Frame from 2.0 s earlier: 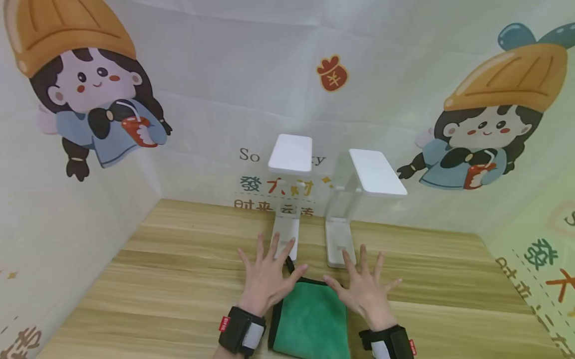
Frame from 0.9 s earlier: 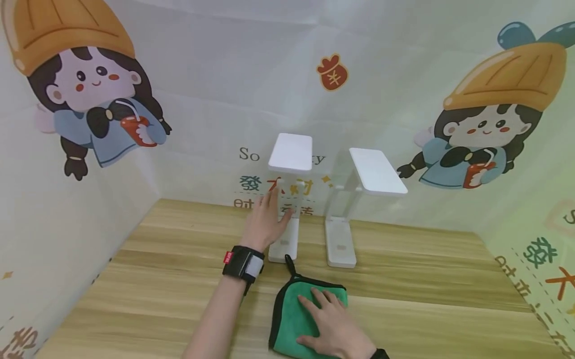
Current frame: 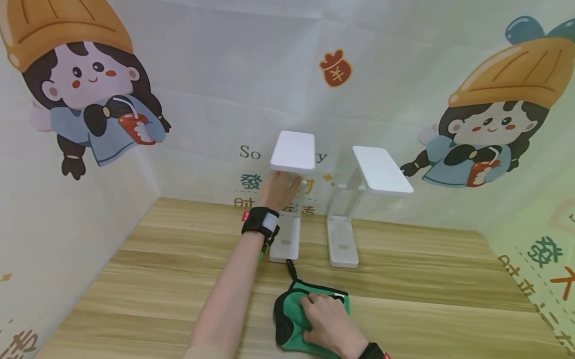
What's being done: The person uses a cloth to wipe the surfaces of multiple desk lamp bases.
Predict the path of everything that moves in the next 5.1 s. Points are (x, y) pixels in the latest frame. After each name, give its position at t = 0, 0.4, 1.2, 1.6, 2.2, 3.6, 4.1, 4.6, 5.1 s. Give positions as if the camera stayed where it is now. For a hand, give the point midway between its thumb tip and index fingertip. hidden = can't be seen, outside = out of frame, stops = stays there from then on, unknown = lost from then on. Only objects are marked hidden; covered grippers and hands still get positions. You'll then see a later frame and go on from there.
green cloth with black trim: (311, 317) (307, 302) (301, 232) (292, 239) (291, 245) (292, 242) (292, 239) (293, 238) (294, 243)
left hand: (288, 171) (288, 177) (288, 175) (289, 182) stops
right hand: (298, 309) (298, 286) (288, 222) (279, 234) (278, 241) (278, 237) stops

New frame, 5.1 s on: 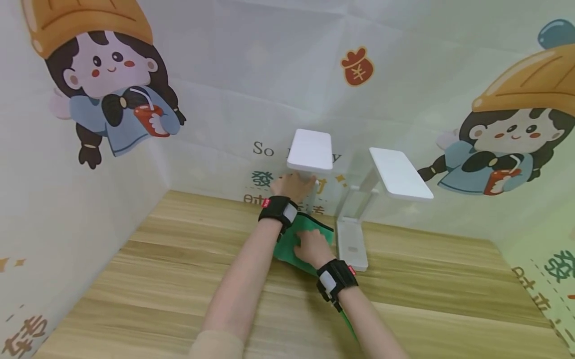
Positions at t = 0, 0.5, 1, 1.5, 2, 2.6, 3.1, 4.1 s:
right hand: (289, 234) (290, 240) (290, 231) (289, 230) (285, 232) (283, 232) (283, 232) (279, 243)

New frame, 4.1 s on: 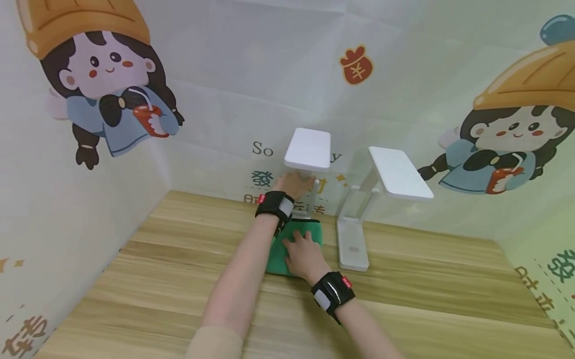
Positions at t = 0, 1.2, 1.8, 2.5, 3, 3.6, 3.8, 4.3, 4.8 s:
right hand: (278, 244) (282, 244) (280, 244) (276, 234) (272, 235) (269, 235) (268, 237) (271, 238) (269, 246)

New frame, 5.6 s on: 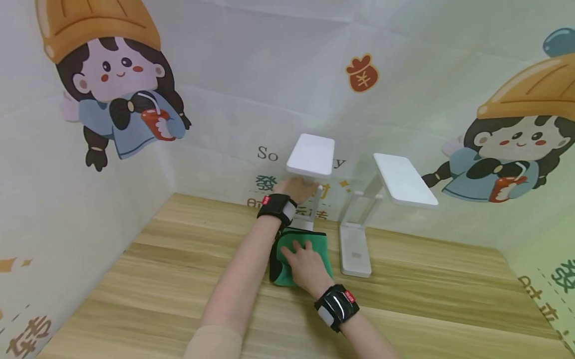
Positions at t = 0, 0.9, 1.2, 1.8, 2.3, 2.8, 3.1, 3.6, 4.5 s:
green cloth with black trim: (301, 257) (299, 248) (299, 245) (299, 245) (301, 247) (301, 257) (304, 244) stops
right hand: (282, 249) (278, 236) (278, 234) (278, 233) (279, 234) (278, 243) (282, 231) stops

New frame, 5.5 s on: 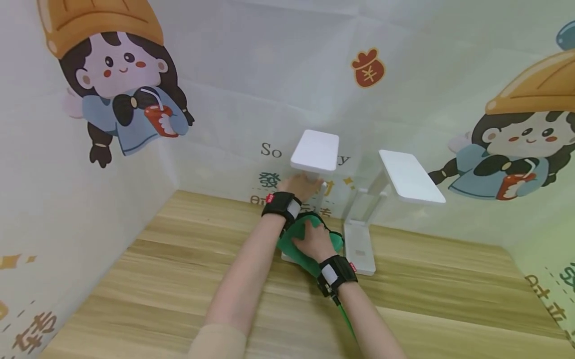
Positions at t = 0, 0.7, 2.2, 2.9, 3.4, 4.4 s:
green cloth with black trim: (309, 242) (309, 250) (307, 240) (307, 241) (308, 241) (306, 255)
right hand: (292, 227) (291, 231) (285, 230) (285, 231) (284, 230) (283, 242)

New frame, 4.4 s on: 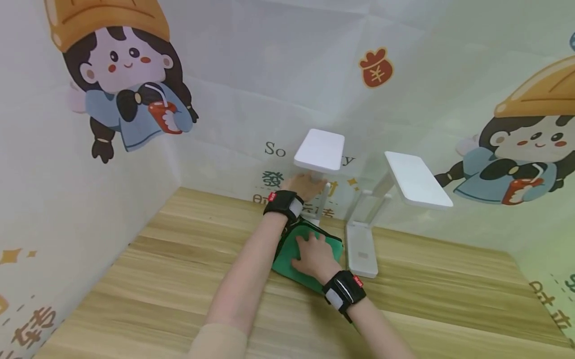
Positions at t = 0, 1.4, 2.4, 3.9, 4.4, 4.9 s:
green cloth with black trim: (308, 255) (306, 251) (309, 243) (311, 248) (310, 243) (309, 244)
right hand: (285, 242) (284, 244) (287, 231) (291, 232) (287, 232) (285, 232)

